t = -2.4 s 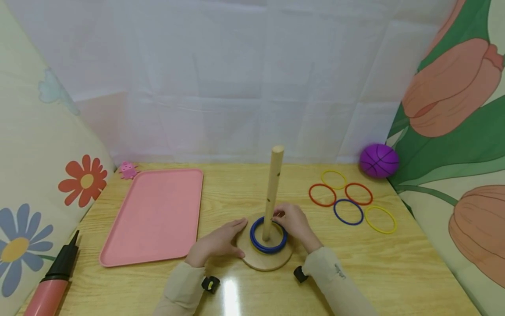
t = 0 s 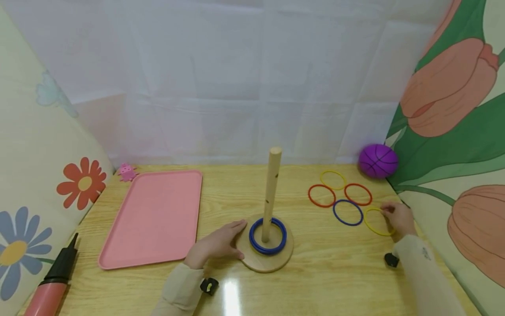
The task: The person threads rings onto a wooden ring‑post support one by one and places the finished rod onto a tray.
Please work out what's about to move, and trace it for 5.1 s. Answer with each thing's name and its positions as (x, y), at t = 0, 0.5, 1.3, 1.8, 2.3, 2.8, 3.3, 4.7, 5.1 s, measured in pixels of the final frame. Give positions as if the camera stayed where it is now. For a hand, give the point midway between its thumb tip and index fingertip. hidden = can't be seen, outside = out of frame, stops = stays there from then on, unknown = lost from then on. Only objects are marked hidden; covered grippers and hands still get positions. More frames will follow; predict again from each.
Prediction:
yellow plastic ring: (380, 221) (380, 221) (359, 193) (335, 175) (308, 156) (282, 158) (275, 187) (267, 235) (268, 235)
right hand: (363, 209) (367, 209) (353, 183) (329, 162) (305, 142) (284, 144) (274, 174) (259, 219) (263, 215)

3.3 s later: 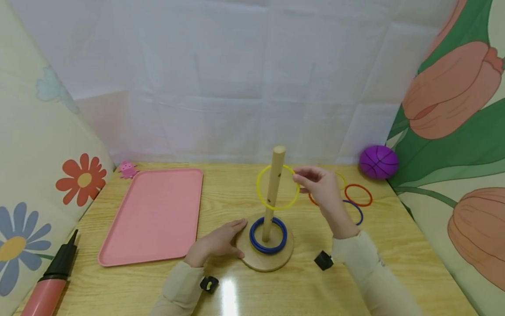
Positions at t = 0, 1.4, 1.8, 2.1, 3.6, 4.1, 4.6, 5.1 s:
yellow plastic ring: (278, 187) (268, 235) stops
blue plastic ring: (348, 212) (348, 212) (348, 212) (348, 212) (353, 219) (344, 220) (335, 208) (320, 188)
right hand: (276, 173) (260, 218) (264, 214) (278, 205) (329, 205) (328, 206) (324, 194) (315, 175)

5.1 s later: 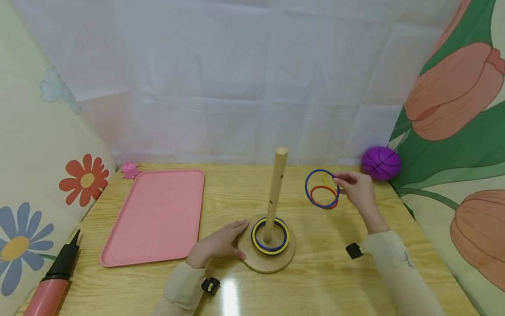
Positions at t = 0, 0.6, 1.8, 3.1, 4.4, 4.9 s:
blue plastic ring: (322, 189) (310, 159) (275, 210) (271, 234) stops
right hand: (317, 176) (307, 146) (268, 193) (263, 218) (312, 186) (315, 192)

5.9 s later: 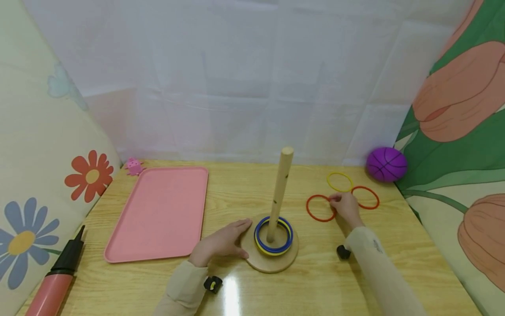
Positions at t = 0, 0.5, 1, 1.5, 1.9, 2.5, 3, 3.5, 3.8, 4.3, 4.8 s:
red plastic ring: (320, 208) (321, 210) (318, 199) (325, 173) (326, 164) (291, 167) (281, 193) (278, 214) (276, 224) (275, 232) (276, 233)
right hand: (312, 199) (312, 200) (311, 186) (321, 162) (325, 151) (295, 155) (281, 178) (275, 199) (272, 208) (269, 216) (270, 217)

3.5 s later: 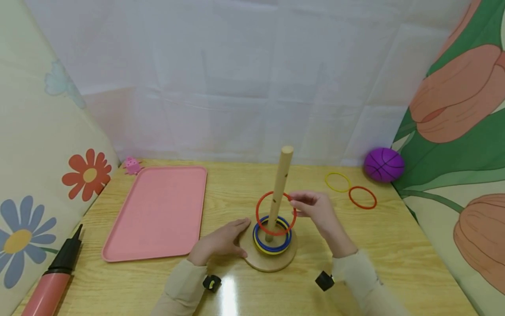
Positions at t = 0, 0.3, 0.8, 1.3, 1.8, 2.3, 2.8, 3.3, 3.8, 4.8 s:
red plastic ring: (276, 213) (274, 223) (274, 231) stops
red plastic ring: (363, 197) (363, 197) (363, 197) (363, 197) (363, 197) (363, 197) (363, 197) (362, 198) (361, 199) (356, 211)
right hand: (274, 198) (271, 208) (267, 216) (268, 217) (278, 209) (319, 188) (347, 188) (352, 194) (351, 199) (344, 204)

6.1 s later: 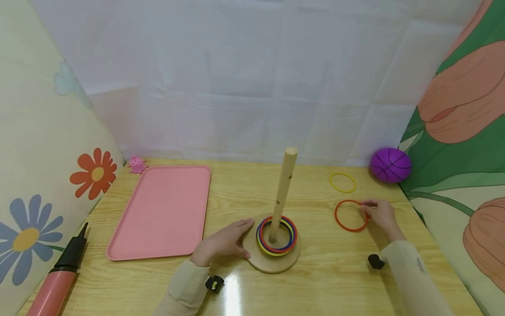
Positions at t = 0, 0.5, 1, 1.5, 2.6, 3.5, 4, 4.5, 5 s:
red plastic ring: (352, 215) (342, 198) (330, 183) (323, 173) (292, 185) (280, 229) stops
right hand: (343, 204) (335, 185) (324, 170) (322, 157) (293, 174) (273, 211) (269, 215) (269, 216) (277, 208)

